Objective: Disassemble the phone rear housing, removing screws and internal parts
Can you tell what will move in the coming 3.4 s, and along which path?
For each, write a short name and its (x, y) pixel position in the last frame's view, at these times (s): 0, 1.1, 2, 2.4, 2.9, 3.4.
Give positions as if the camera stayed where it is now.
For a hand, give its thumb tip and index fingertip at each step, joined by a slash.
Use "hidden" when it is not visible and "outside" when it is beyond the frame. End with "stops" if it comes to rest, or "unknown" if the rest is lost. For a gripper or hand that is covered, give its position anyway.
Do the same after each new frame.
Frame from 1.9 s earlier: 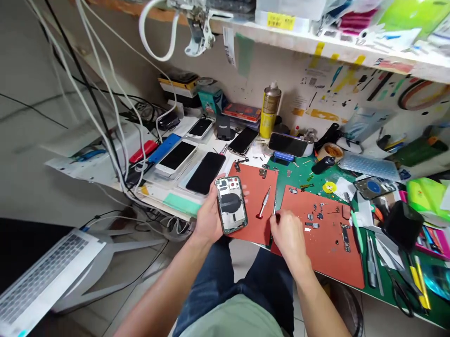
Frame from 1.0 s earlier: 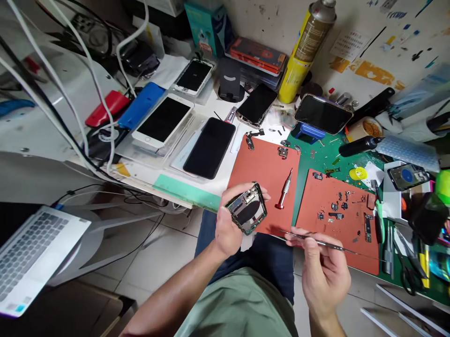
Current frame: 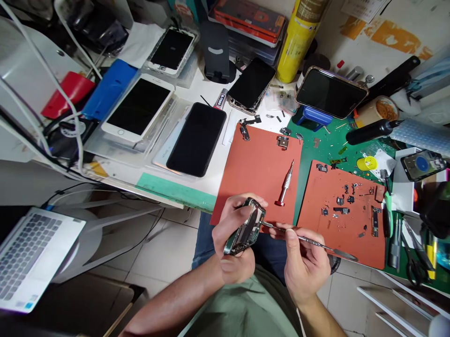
phone rear housing: (245, 228) (243, 213) (241, 210) (248, 216) (243, 212) (244, 213)
thin metal pry tool: (307, 241) (307, 240) (304, 252) (306, 250) (304, 256) (307, 254)
left hand: (218, 260)/(248, 211) (207, 221)/(236, 195) (208, 210)/(229, 185) (219, 242)/(245, 198) (209, 226)/(233, 194) (211, 226)/(234, 191)
right hand: (288, 234)/(291, 234) (292, 234)/(294, 236) (286, 240)/(293, 244) (278, 239)/(283, 237) (284, 242)/(292, 245) (288, 242)/(294, 246)

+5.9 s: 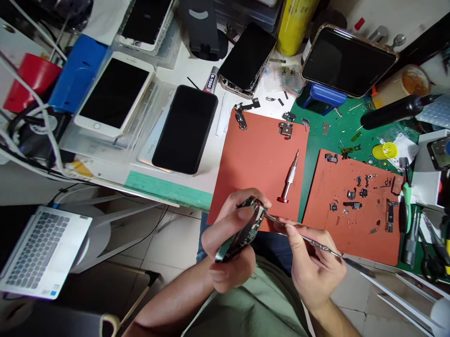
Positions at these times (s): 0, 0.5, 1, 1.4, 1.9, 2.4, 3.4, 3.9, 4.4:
phone rear housing: hidden hidden (233, 223) (237, 234) (236, 233) (233, 219) (235, 215) (237, 214) (239, 218)
thin metal pry tool: (317, 244) (317, 248) (319, 252) (317, 250) (316, 247) (315, 248) (309, 247) (309, 249) (318, 257)
right hand: (288, 230)/(291, 231) (284, 230)/(286, 228) (293, 238)/(299, 241) (289, 236)/(294, 239) (289, 235)/(295, 238) (288, 234)/(293, 236) (294, 233)/(298, 238) (295, 236)/(297, 239) (290, 239)/(297, 242)

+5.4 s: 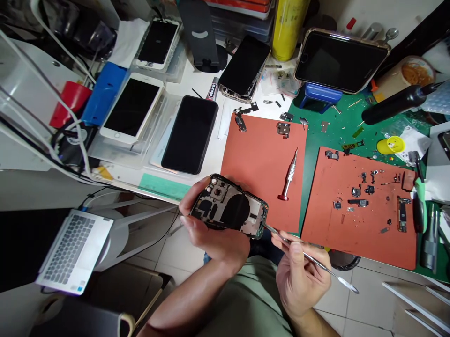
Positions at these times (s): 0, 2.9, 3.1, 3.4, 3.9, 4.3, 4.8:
phone rear housing: (230, 207) (229, 193) (228, 192) (226, 189) (225, 189) (222, 185) (220, 196)
thin metal pry tool: (311, 258) (316, 223) (315, 219) (316, 218) (316, 249) (316, 246) (315, 232)
left hand: (187, 214)/(207, 187) (180, 205)/(229, 173) (177, 205)/(230, 173) (168, 203)/(231, 170) (186, 197)/(223, 171) (169, 204)/(231, 171) (166, 228)/(229, 185)
right hand: (294, 243)/(297, 245) (297, 219)/(298, 220) (296, 216)/(295, 217) (292, 218)/(295, 218) (290, 240)/(288, 235) (289, 240)/(291, 234) (294, 227)/(295, 227)

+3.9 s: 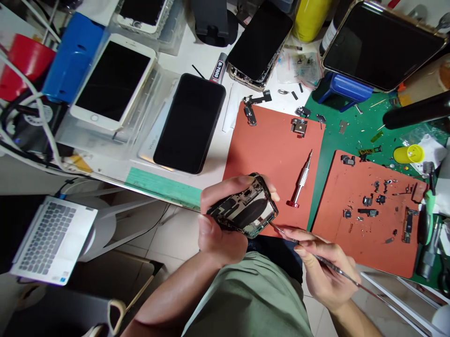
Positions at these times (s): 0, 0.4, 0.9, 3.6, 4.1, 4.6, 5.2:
phone rear housing: (244, 207) (244, 207) (241, 221) hidden (242, 253) (246, 266) (245, 264)
thin metal pry tool: (330, 266) (331, 262) (331, 248) (352, 252) (289, 221) (284, 217) (286, 222)
left hand: (193, 216)/(242, 183) (171, 231)/(258, 190) (166, 263)/(259, 212) unknown
right hand: (299, 250)/(301, 249) (298, 250)/(304, 248) (306, 239)/(309, 240) (328, 246)/(312, 245) (284, 218)/(275, 215) stops

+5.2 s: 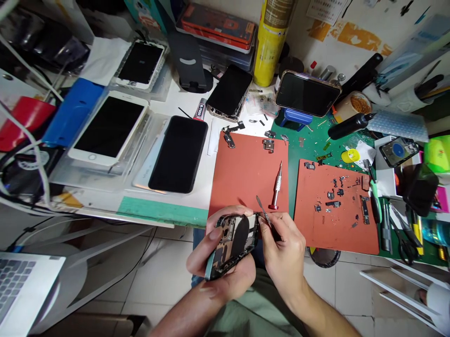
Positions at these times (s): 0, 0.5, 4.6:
phone rear housing: (233, 244) (240, 267) (237, 220)
thin metal pry tool: (269, 222) (268, 221) (318, 237)
left hand: (197, 298)/(222, 240) (228, 330)/(239, 243) (208, 204)/(216, 176)
right hand: (267, 220)/(257, 219) (262, 219)/(257, 225) (320, 246)/(301, 256)

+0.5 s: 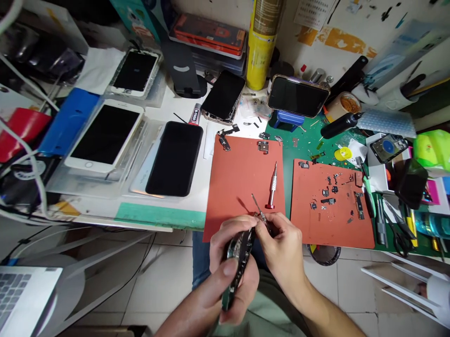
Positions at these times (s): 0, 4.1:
phone rear housing: (238, 265) (233, 220)
thin metal pry tool: (265, 220) (314, 234)
left hand: (227, 326)/(236, 242) (204, 205)/(211, 178)
right hand: (259, 219)/(254, 225) (316, 242)/(299, 253)

